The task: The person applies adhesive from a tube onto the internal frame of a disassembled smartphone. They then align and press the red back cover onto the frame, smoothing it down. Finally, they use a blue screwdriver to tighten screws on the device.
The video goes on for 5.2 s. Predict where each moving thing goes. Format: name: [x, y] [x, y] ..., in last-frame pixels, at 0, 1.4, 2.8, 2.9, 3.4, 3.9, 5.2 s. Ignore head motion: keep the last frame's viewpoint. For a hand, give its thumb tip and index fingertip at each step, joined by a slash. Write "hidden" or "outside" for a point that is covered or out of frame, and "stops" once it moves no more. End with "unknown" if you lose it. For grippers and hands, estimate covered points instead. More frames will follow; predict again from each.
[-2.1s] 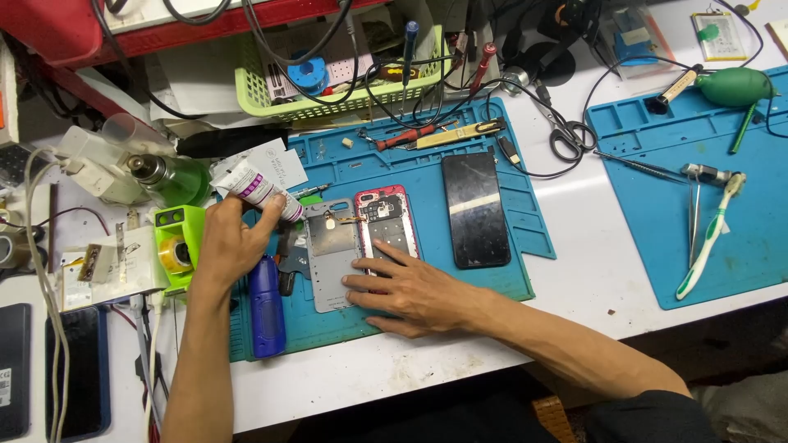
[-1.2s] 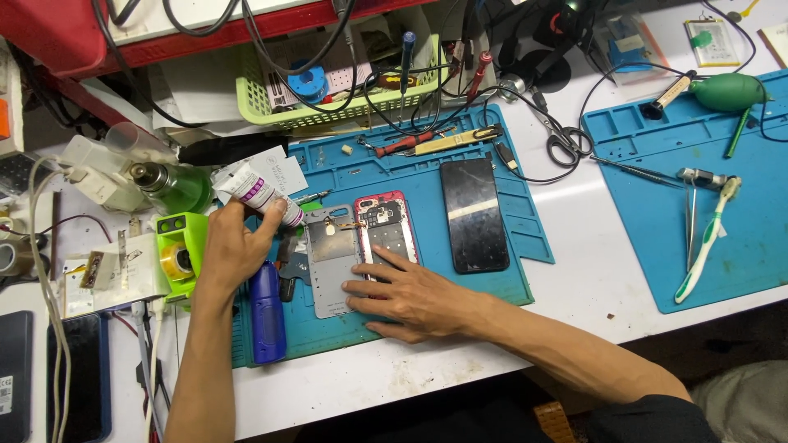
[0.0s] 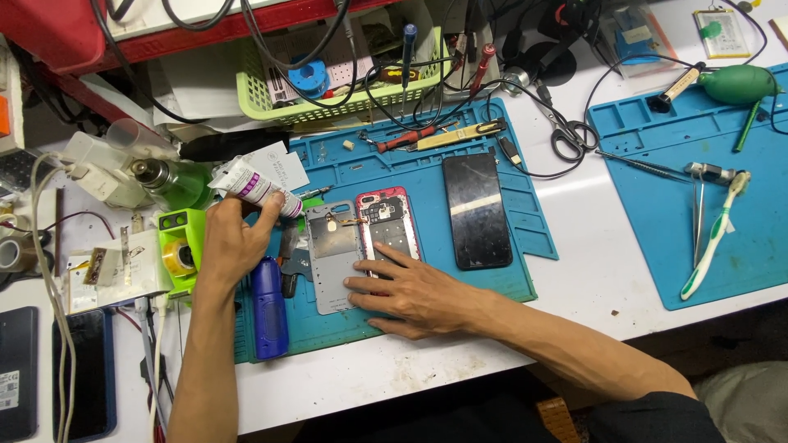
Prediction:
white and purple adhesive tube: [257, 190] [259, 191] [265, 204] [267, 205] [268, 204] [267, 207] [271, 214]
left hand: [274, 201]/[264, 214] [279, 202]/[268, 212] [285, 216]/[269, 222] [286, 219]/[270, 225] [285, 217]/[271, 224] [284, 216]/[270, 223] [284, 227]/[278, 235]

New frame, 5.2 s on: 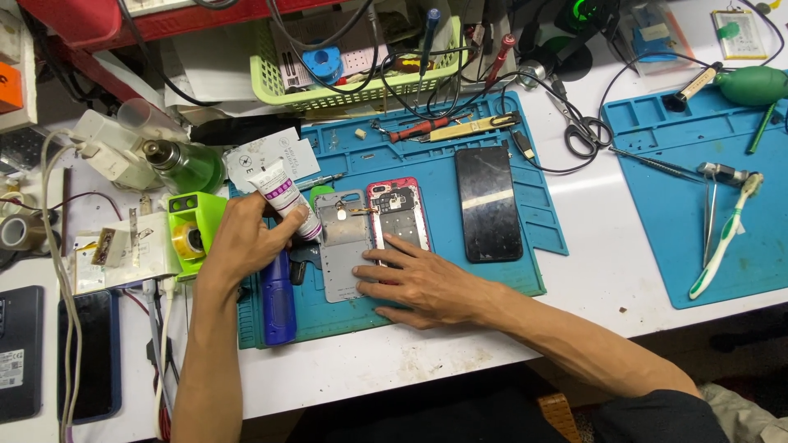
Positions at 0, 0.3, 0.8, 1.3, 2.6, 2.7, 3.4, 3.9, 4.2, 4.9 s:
white and purple adhesive tube: [286, 198] [287, 199] [291, 206] [296, 214] [311, 235] [311, 236] [319, 245] [320, 248] [321, 250] [329, 250]
left hand: [298, 212]/[292, 220] [299, 214]/[293, 219] [300, 221]/[294, 225] [307, 228]/[301, 230] [311, 252]/[306, 254] [310, 253]/[306, 253] [323, 259]/[318, 260] [323, 261]/[314, 265] [322, 264]/[312, 269] [328, 263]/[314, 272]

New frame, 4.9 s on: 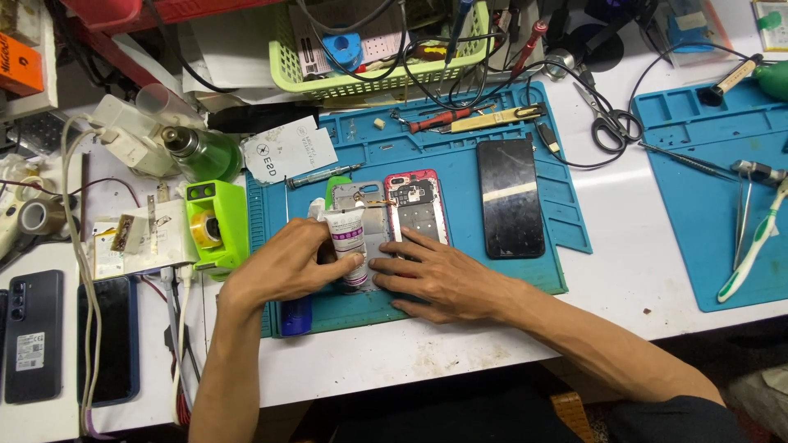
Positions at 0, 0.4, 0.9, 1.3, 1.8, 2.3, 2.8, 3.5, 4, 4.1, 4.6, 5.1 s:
white and purple adhesive tube: [348, 244] [354, 244] [358, 245] [362, 242] [367, 245] [374, 246] [378, 246] [374, 246] [368, 248] [365, 248] [357, 253] [356, 254]
left hand: [348, 257]/[333, 265] [350, 254]/[332, 265] [360, 254]/[338, 266] [366, 253]/[348, 263] [378, 252]/[351, 264] [382, 252]/[366, 263] [393, 252]/[376, 264] [391, 256]/[385, 260] [388, 262]/[383, 252] [384, 263]/[379, 253] [377, 270]/[373, 254] [373, 271]/[366, 257]
right hand: [395, 304]/[373, 285] [395, 303]/[374, 284] [395, 303]/[383, 278] [397, 302]/[388, 277] [405, 292]/[396, 262] stops

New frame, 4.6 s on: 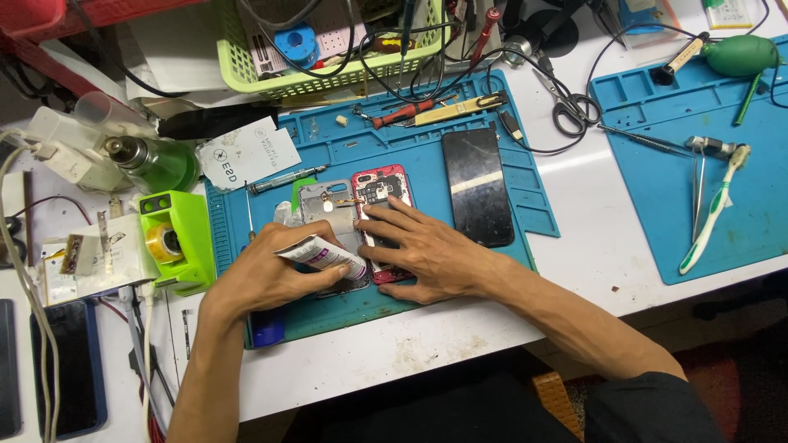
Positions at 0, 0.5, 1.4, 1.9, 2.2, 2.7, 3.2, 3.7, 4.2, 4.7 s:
white and purple adhesive tube: [323, 256] [322, 257] [317, 252] [312, 249] [312, 246] [310, 247] [311, 245] [310, 240] [309, 235] [307, 232]
left hand: [344, 272]/[339, 256] [340, 273]/[332, 259] [339, 266]/[334, 250] [334, 264]/[330, 250] [334, 261]/[331, 245] [333, 262]/[330, 246] [334, 262]/[333, 246] [332, 252]/[333, 238] [331, 248]/[332, 233] [330, 244]/[330, 230]
right hand: [383, 288]/[360, 255] [383, 289]/[361, 257] [382, 292]/[372, 265] [385, 334]/[366, 285] [380, 328]/[369, 279] [378, 327]/[368, 279] [379, 326]/[364, 277] stops

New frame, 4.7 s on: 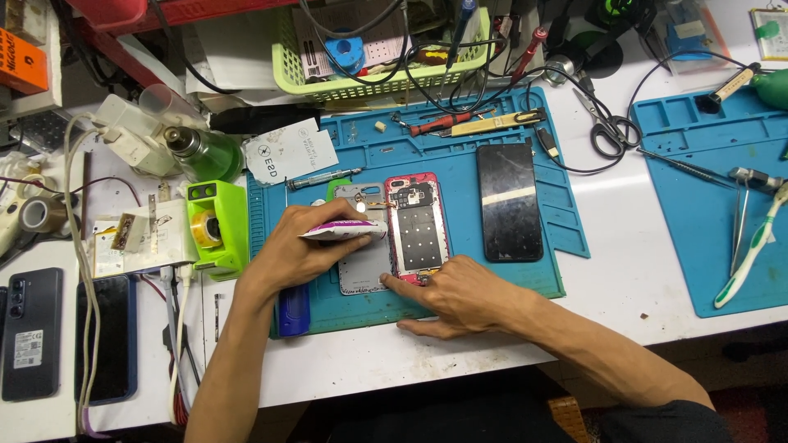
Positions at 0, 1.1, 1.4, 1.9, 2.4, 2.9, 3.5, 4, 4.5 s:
white and purple adhesive tube: [343, 230] [334, 221] [303, 191] [303, 187] [322, 187] stops
left hand: [365, 243]/[366, 230] [357, 231]/[354, 215] [323, 191]/[322, 193] [315, 181]/[306, 187] [330, 184]/[320, 174] [334, 187]/[330, 177] stops
right hand: [403, 322]/[391, 280] [400, 317]/[388, 282] [382, 312]/[381, 281] [366, 329]/[361, 268] [370, 327]/[362, 269] [370, 325]/[362, 269] [372, 321]/[363, 268] stops

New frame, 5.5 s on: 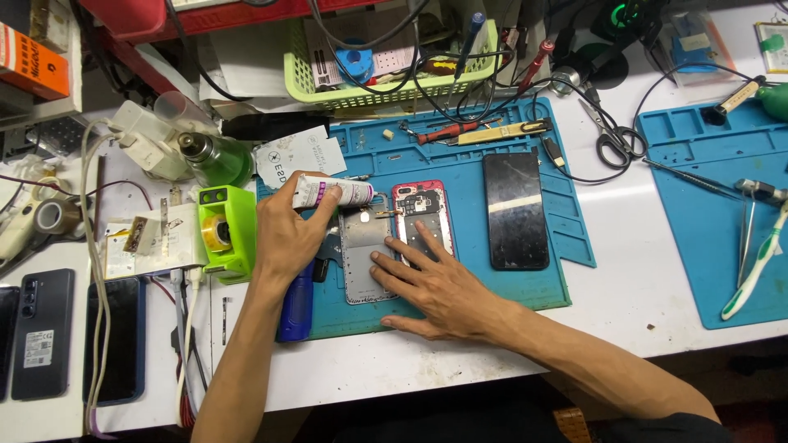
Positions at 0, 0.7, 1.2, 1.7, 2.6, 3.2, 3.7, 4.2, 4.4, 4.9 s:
white and purple adhesive tube: [332, 193] [327, 192] [328, 192] [322, 192] [316, 191] [310, 191] [305, 191] stops
left hand: [337, 190]/[335, 187] [333, 189]/[329, 188] [333, 188]/[329, 187] [325, 187]/[321, 188] [318, 187]/[312, 192] [315, 186]/[306, 197] [308, 182]/[300, 194] stops

